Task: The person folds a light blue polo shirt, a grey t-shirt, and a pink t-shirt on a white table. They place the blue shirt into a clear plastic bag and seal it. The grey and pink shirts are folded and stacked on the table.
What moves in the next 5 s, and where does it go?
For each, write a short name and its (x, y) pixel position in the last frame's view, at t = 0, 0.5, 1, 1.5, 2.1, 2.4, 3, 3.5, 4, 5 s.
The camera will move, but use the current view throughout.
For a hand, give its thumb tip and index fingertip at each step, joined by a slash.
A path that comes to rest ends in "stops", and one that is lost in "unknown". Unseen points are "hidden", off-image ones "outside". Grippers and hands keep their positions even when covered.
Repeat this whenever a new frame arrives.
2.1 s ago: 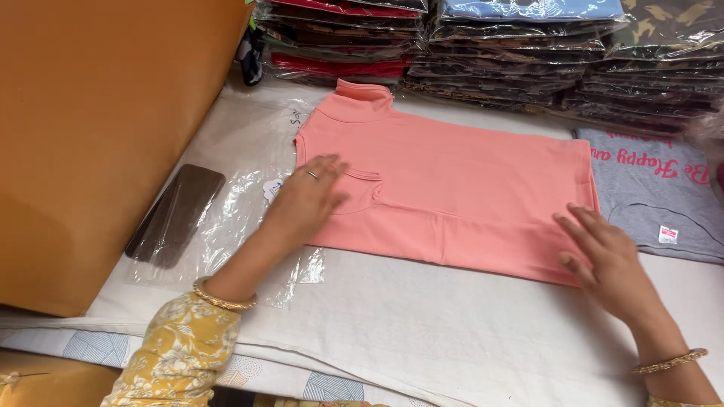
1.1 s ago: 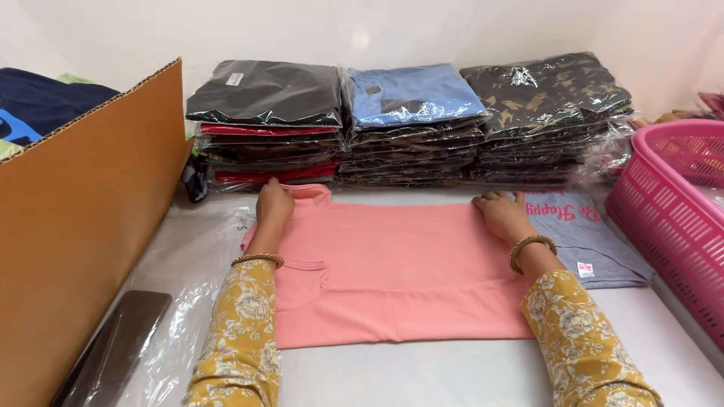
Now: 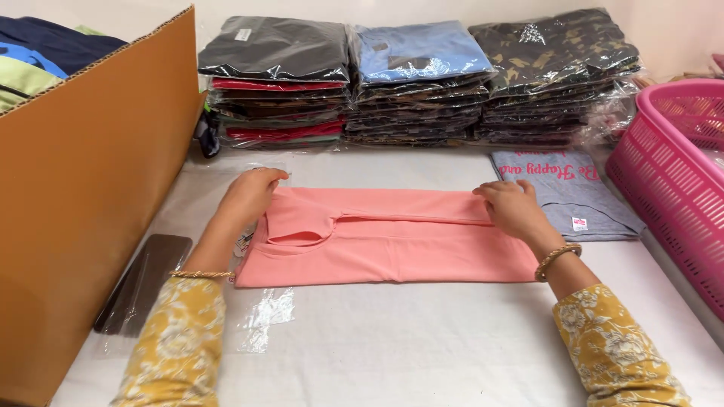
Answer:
pink t-shirt with duck patch: (387, 235) (381, 236) (363, 236) (365, 228) (352, 234) (352, 229) (324, 232) (305, 238) (382, 180) (397, 238)
left hand: (272, 185)/(282, 178) (275, 190)/(271, 186) (411, 240)/(415, 227) (519, 251)/(518, 244) (481, 269)/(471, 263) (491, 265)/(495, 256) (313, 252)/(299, 248) (257, 277)/(234, 263) (302, 155)/(296, 124) (320, 228)/(327, 220)
right hand: (496, 200)/(480, 191) (498, 184)/(504, 177) (494, 192)/(503, 183) (491, 183)/(497, 170) (476, 182)/(465, 178) (478, 198)/(466, 189) (327, 161)/(321, 156) (265, 187)/(265, 181) (464, 127)/(460, 99) (467, 235)/(459, 223)

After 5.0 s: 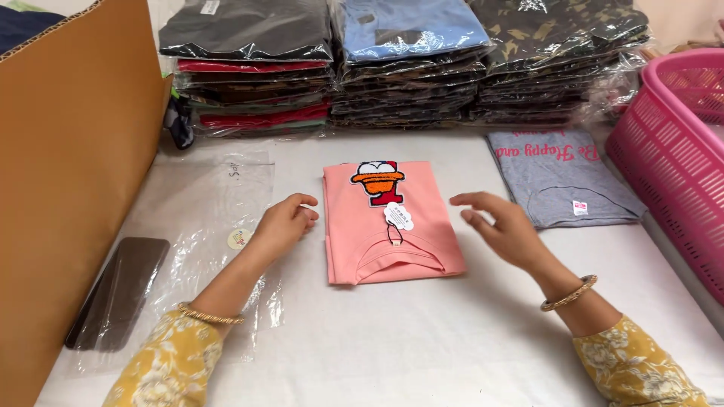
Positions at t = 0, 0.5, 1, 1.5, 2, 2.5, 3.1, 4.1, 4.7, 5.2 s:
pink t-shirt with duck patch: (388, 220) (380, 215) (380, 217) (385, 217) (389, 226) (389, 219) (458, 189) (554, 157) (579, 160) outside
grey t-shirt with pink lettering: (562, 177) (562, 177) (562, 177) (562, 177) (562, 177) (562, 177) (562, 177) (557, 202) (570, 191) outside
left hand: (306, 210)/(313, 202) (334, 227)/(323, 207) (325, 219)/(323, 206) (327, 232)/(321, 217) (384, 192)/(373, 163) (352, 186)/(338, 162) (422, 172)/(424, 149) (529, 182)/(502, 146) (530, 150)/(519, 129) outside
right hand: (463, 217)/(455, 204) (407, 271)/(398, 240) (466, 203)/(456, 198) (454, 212)/(448, 204) (394, 185)/(392, 159) (421, 179)/(439, 161) (493, 176)/(501, 159) (588, 161)/(609, 187) (628, 141)/(618, 144) outside

